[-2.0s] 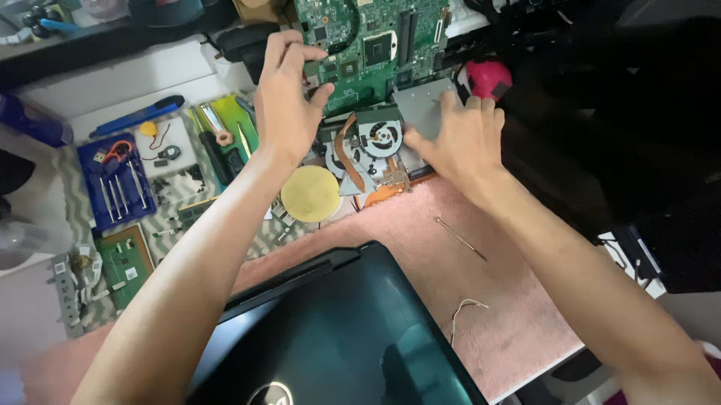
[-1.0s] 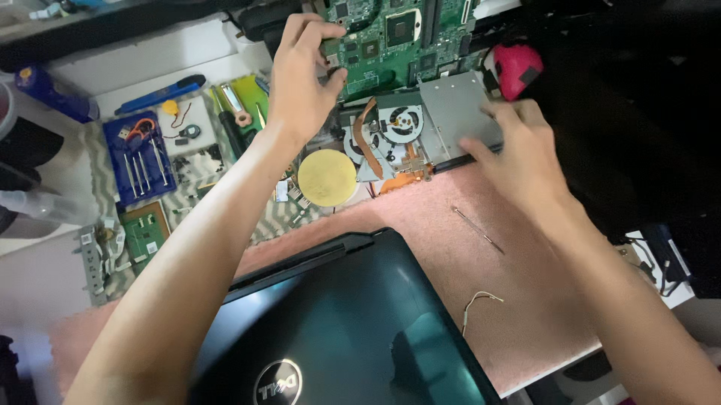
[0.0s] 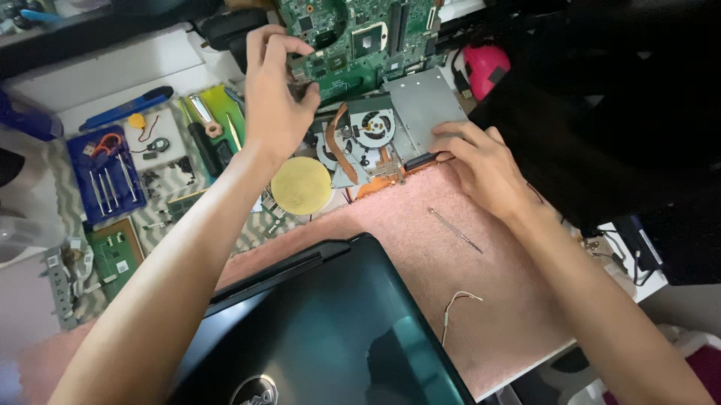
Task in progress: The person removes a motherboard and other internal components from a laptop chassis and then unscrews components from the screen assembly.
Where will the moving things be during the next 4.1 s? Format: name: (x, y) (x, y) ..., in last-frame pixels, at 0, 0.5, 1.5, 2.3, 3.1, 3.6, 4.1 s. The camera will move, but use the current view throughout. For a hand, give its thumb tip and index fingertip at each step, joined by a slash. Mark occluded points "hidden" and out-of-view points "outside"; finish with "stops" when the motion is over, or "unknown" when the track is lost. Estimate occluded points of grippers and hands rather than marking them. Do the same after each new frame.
silver optical drive: (428, 113) (437, 127) stops
black Dell laptop screen lid: (315, 341) (315, 341) (315, 341) outside (183, 377) (139, 329) (139, 329)
small silver screwdriver: hidden hidden hidden hidden (449, 385) outside outside
left hand: (312, 90)/(305, 60) (310, 92)/(303, 50) (133, 323)/(149, 285) outside unknown
right hand: (458, 163)/(434, 156) (471, 171)/(438, 151) (514, 209)/(511, 191) outside (434, 403)/outside outside outside

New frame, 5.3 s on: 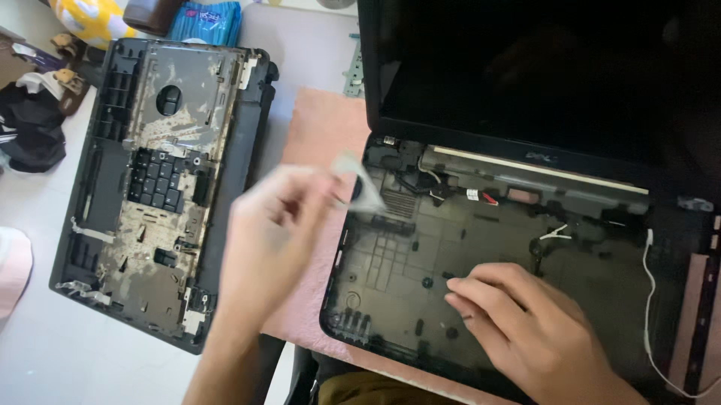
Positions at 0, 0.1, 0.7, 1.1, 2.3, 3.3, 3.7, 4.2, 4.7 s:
black Dell laptop screen lid: (546, 68) (546, 68) (546, 68) (647, 36) (592, 75) (678, 62) (663, 94) (618, 133) (586, 134)
triangular metal bracket: (358, 186) (322, 168) hidden hidden hidden hidden hidden hidden hidden
small silver screwdriver: (456, 307) (456, 308) (444, 274) (466, 268) outside outside outside outside outside
left hand: (332, 193)/(341, 203) (304, 169)/(317, 175) (338, 104)/(348, 74) (388, 117)/(397, 119) (368, 95)/(366, 104) (417, 73)/(425, 30) (401, 90)/(417, 44) (388, 102)/(415, 75) (378, 118)/(409, 91)
right hand: (455, 307)/(456, 293) (454, 306)/(452, 292) (476, 294)/(455, 276) (499, 294)/(478, 261) outside outside outside outside (716, 195)/outside

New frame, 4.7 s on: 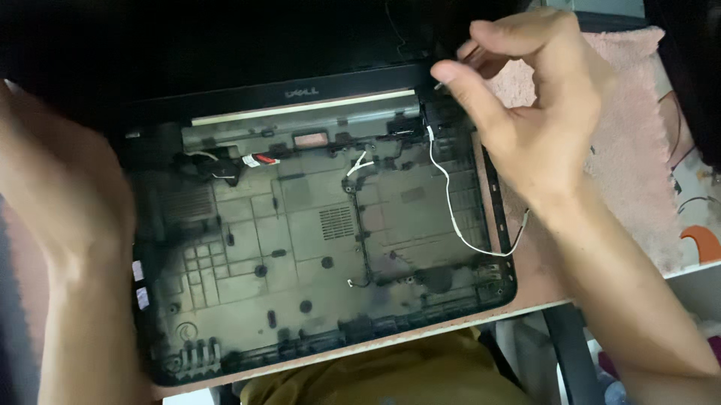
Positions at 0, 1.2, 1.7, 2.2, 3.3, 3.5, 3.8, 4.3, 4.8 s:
black Dell laptop screen lid: (282, 36) (285, 24) (279, 14) outside outside outside outside outside outside
small silver screwdriver: (462, 65) (462, 51) (462, 50) (467, 47) (498, 36) (557, 16) (484, 113) (456, 105) (450, 106)
left hand: (51, 91)/(66, 39) (47, 85)/(65, 35) (12, 84)/(38, 37) outside/(24, 28) (20, 81)/(38, 60) outside/(5, 33) outside/(19, 95) outside/(4, 73) outside
right hand: (440, 69)/(484, 40) (475, 47)/(485, 11) (475, 48)/(486, 8) (478, 42)/(490, 3) (514, 39)/outside (562, 19)/outside (440, 96)/(445, 92) (425, 99)/(427, 93) (428, 95)/(429, 96)

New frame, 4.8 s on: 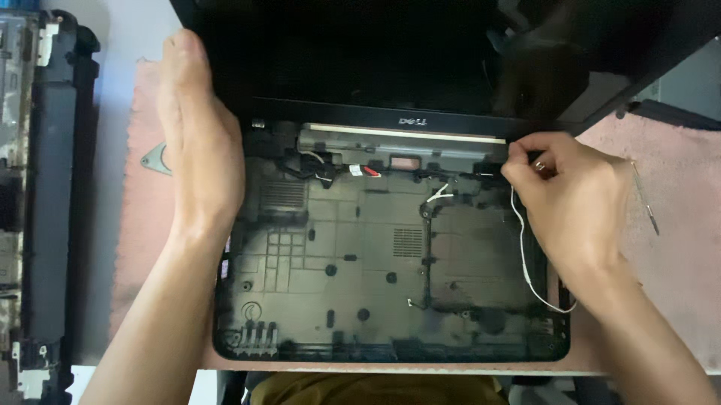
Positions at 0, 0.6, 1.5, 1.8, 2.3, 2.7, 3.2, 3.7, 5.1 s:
black Dell laptop screen lid: (428, 51) (413, 35) (266, 8) (254, 15) (249, 15) (246, 26) (372, 6) (377, 2) (376, 43)
small silver screwdriver: (541, 166) (447, 222) (258, 92) (254, 97) (257, 99) (270, 111) (268, 114) (263, 116) hidden
left hand: (183, 59)/(172, 41) (182, 69)/(190, 40) (59, 54)/(191, 75) (47, 54)/(189, 78) (41, 60)/(183, 81) (48, 62)/(182, 77) (59, 61)/(183, 81) (57, 61)/(191, 81) (67, 64)/(192, 81)
right hand: (521, 153)/(522, 153) (412, 227)/(411, 220) (239, 98)/(249, 96) (236, 105)/(245, 101) (244, 119)/(263, 109) (313, 101)/(305, 111) (363, 109)/(326, 128) (297, 100)/(298, 118) (268, 145)/(282, 137)

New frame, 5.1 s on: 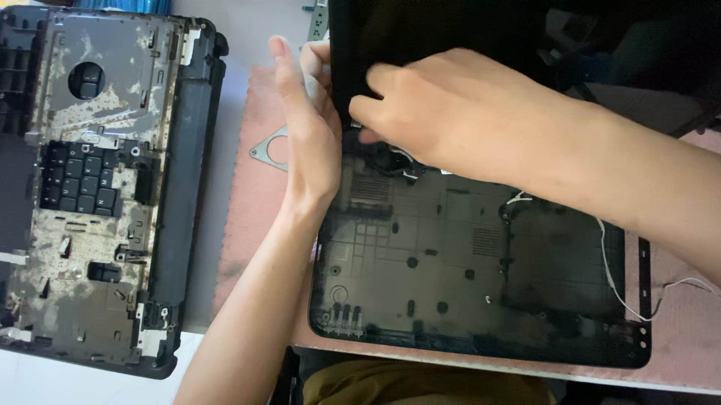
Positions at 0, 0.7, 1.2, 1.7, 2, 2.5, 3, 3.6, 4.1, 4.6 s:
black Dell laptop screen lid: (541, 45) (532, 40) (508, 27) (489, 32) (492, 41) (473, 62) (476, 65) (486, 75) (484, 79) (490, 79)
small silver screwdriver: hidden hidden hidden hidden (399, 147) (376, 152) (372, 157) (365, 155) (363, 151) (369, 153)
left hand: (277, 57)/(349, 77) (276, 53)/(356, 69) (267, 54)/(343, 72) (264, 54)/(352, 60) (261, 57)/(342, 67) (262, 56)/(340, 78) (264, 55)/(347, 75) (266, 63)/(351, 62) (269, 63)/(353, 41) (269, 59)/(354, 62)
right hand: (388, 138)/(403, 131) (432, 130)/(403, 126) (454, 141)/(406, 140) (488, 138)/(419, 115) (398, 138)/(416, 135) (379, 143)/(405, 151) (391, 153)/(407, 155) (401, 151)/(403, 155) (402, 149)/(400, 154) (392, 150)/(402, 151)

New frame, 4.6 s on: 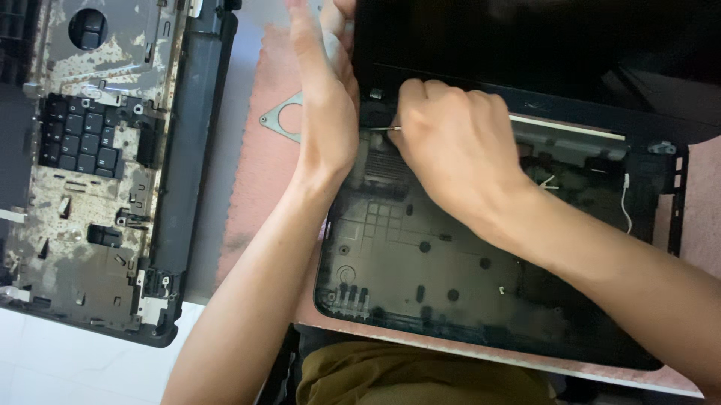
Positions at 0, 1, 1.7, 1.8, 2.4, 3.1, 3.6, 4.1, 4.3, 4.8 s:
black Dell laptop screen lid: (546, 45) (575, 30) (526, 11) (518, 14) (580, 2) (544, 8) (613, 1) (609, 5) stops
small silver screwdriver: (389, 129) (573, 205) (497, 162) (483, 164) (492, 180) outside outside outside stops
left hand: (292, 8)/(386, 20) (323, 11)/(365, 30) (324, 6)/(383, 0) (340, 15)/(381, 10) (374, 16)/outside (342, 46)/(316, 11) (412, 1)/outside (415, 6)/outside (418, 0)/outside (419, 11)/outside
right hand: (414, 128)/(424, 129) (549, 211)/(538, 190) (474, 160)/(470, 142) (462, 165)/(458, 142) (475, 190)/(467, 144) outside outside outside outside outside

